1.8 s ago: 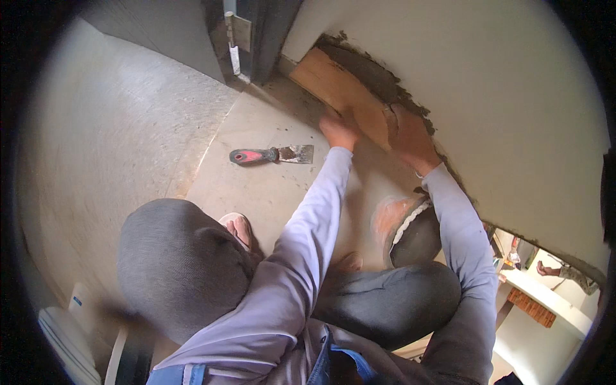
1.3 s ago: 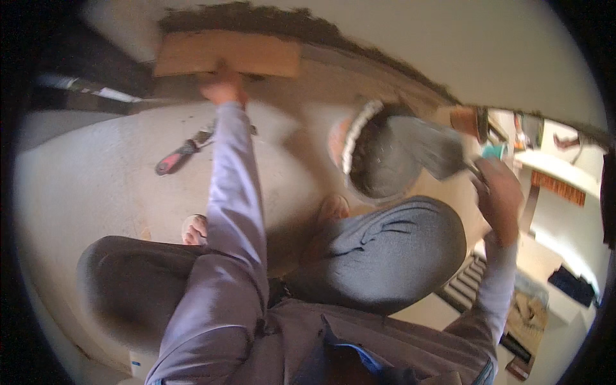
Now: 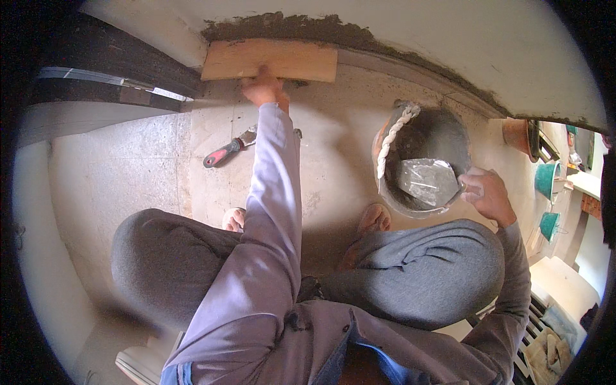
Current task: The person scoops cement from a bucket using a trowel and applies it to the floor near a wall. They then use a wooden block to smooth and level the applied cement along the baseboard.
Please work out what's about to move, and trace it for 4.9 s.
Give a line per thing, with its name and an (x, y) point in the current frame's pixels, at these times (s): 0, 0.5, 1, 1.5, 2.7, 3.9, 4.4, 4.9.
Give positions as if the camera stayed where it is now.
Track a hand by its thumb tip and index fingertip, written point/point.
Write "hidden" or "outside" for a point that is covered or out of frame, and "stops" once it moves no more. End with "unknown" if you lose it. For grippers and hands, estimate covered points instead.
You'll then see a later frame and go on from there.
metal mason's trowel: (431, 182) (430, 189) (428, 189) (445, 177) (261, 40) (258, 41) (261, 37) (259, 36)
left hand: (264, 62)/(251, 63) (263, 64)/(252, 65) (268, 65)/(252, 63) (269, 65)/(258, 66) (282, 65)/(276, 68) stops
right hand: (466, 199)/(464, 181) (461, 210)/(461, 195) (458, 211)/(463, 204) (462, 212)/(461, 200) (288, 49)/(305, 58) (292, 54)/(307, 59) (296, 50)/(309, 48) (288, 48)/(303, 47)

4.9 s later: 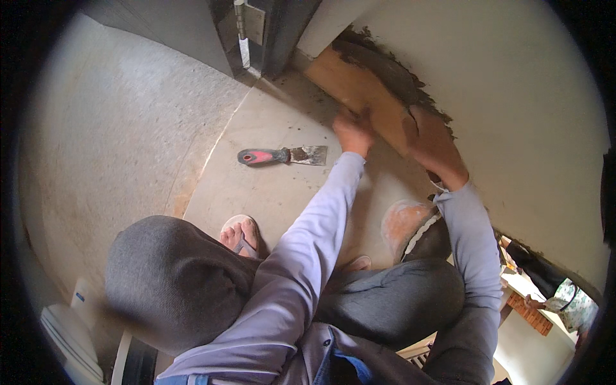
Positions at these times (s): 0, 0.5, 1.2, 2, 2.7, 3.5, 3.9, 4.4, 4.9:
metal mason's trowel: (385, 79) (389, 84) (427, 84) (389, 77) (397, 90) (378, 72) (431, 129) (388, 76) (407, 108)
rectangular wooden float: (355, 95) (356, 95) (362, 99) (358, 94) (359, 98) (344, 89) (354, 96) (349, 88) (360, 99)
left hand: (365, 107)/(357, 103) (364, 105)/(358, 103) (363, 106)/(356, 107) (362, 103)/(354, 97) (362, 105)/(356, 103) (354, 102)/(347, 97) (352, 101)/(347, 98) (365, 105)/(359, 99) (366, 105)/(352, 92)
right hand: (405, 115)/(409, 119) (412, 130)/(415, 125) (426, 147)/(430, 134) (412, 125)/(417, 121) (418, 144)/(424, 140) (398, 129)/(403, 123) (442, 179)/(444, 170) (403, 131)/(403, 122) (421, 154)/(422, 148)

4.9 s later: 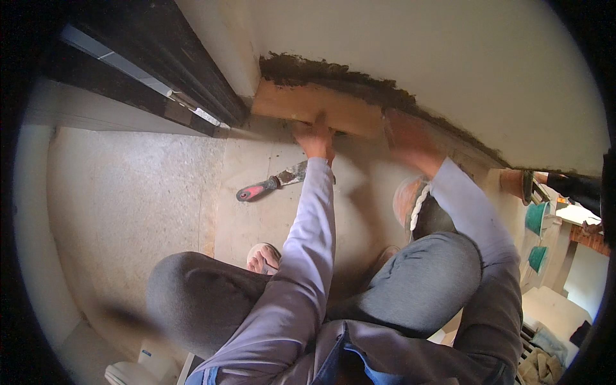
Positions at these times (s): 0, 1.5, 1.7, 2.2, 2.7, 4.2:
metal mason's trowel: (358, 94) (434, 225) (438, 231) (450, 200) (403, 119) (403, 104)
left hand: (324, 111)/(309, 105) (303, 105)/(297, 94) (300, 102)/(296, 94) (313, 112)/(309, 104) (330, 114)/(316, 106) (335, 117)/(325, 109)
right hand: (391, 130)/(392, 123) (460, 239)/(459, 227) (462, 248)/(464, 236) (468, 234)/(472, 232) (434, 143)/(436, 145) (433, 138)/(435, 128)

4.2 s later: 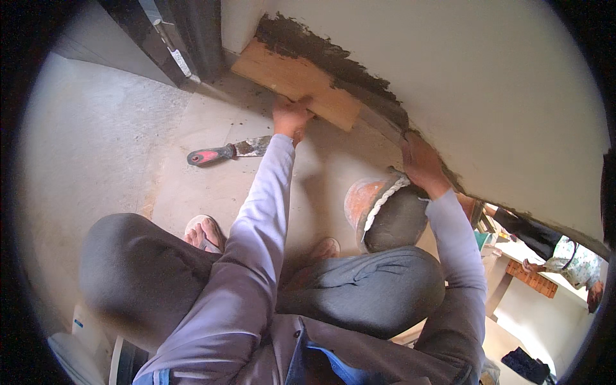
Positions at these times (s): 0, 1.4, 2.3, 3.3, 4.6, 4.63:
metal mason's trowel: (383, 106) (363, 108) (310, 53) (369, 103) (324, 71) (324, 68)
left hand: (312, 99)/(302, 88) (316, 96)/(304, 84) (314, 98)/(305, 88) (307, 94)/(300, 84) (301, 94)/(298, 86) (300, 94)/(296, 86)
right hand: (403, 145)/(407, 137) (392, 134)/(394, 129) (333, 90)/(342, 89) (395, 142)/(396, 133) (347, 113)/(355, 108) (346, 109)/(354, 104)

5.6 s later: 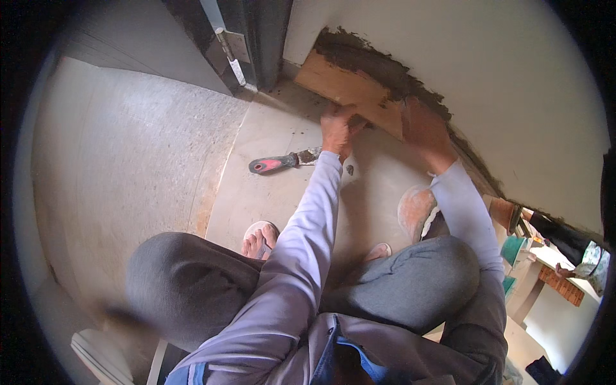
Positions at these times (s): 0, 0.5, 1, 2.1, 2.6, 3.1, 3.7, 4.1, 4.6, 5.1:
metal mason's trowel: (377, 73) (424, 117) (446, 99) (380, 62) (486, 154) (478, 150) (469, 133) (471, 131) (475, 134) (489, 163)
left hand: (353, 105)/(349, 97) (366, 117)/(359, 104) (361, 115)/(356, 106) (338, 105)/(343, 101) (385, 177)/(380, 182) (352, 255)/(345, 241) (358, 309)/(347, 307) (352, 308)/(340, 304) stops
right hand: (405, 117)/(409, 109) (439, 155)/(444, 146) (452, 156)/(454, 145) (422, 113)/(425, 103) (509, 191)/(510, 181) (497, 169)/(499, 168) (492, 168)/(496, 162) (494, 165)/(498, 159) (499, 170)/(503, 165) (502, 184)/(506, 179)

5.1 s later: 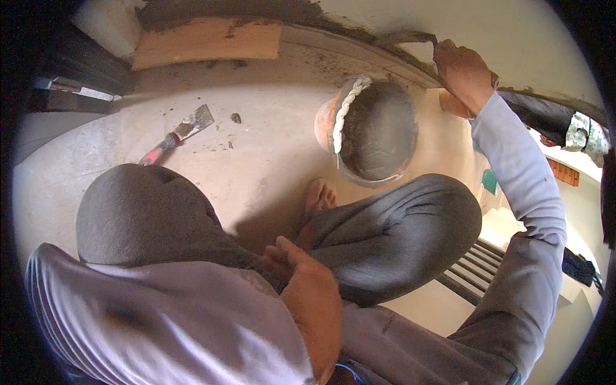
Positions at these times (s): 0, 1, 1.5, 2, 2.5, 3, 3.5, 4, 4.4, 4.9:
metal mason's trowel: (406, 38) (360, 14) (386, 18) (433, 57) (436, 56) (445, 66) (449, 72) (458, 80) (459, 83) (455, 110)
left hand: (273, 283)/(261, 279) (275, 285)/(263, 280) (272, 285)/(261, 280) (281, 278)/(270, 273) (284, 267)/(274, 262) (288, 263)/(278, 259) (291, 254)/(280, 253) (299, 265)/(292, 254) (304, 259)/(296, 253) (296, 241)/(281, 225)
right hand: (436, 56)/(439, 49) (411, 41)/(407, 27) (435, 46)/(437, 41) (460, 76)/(462, 71) (466, 85)/(466, 77) (476, 92)/(476, 84) (478, 96)/(478, 88) (480, 97)/(481, 89) (480, 97)/(482, 94) (463, 146)/(464, 146)

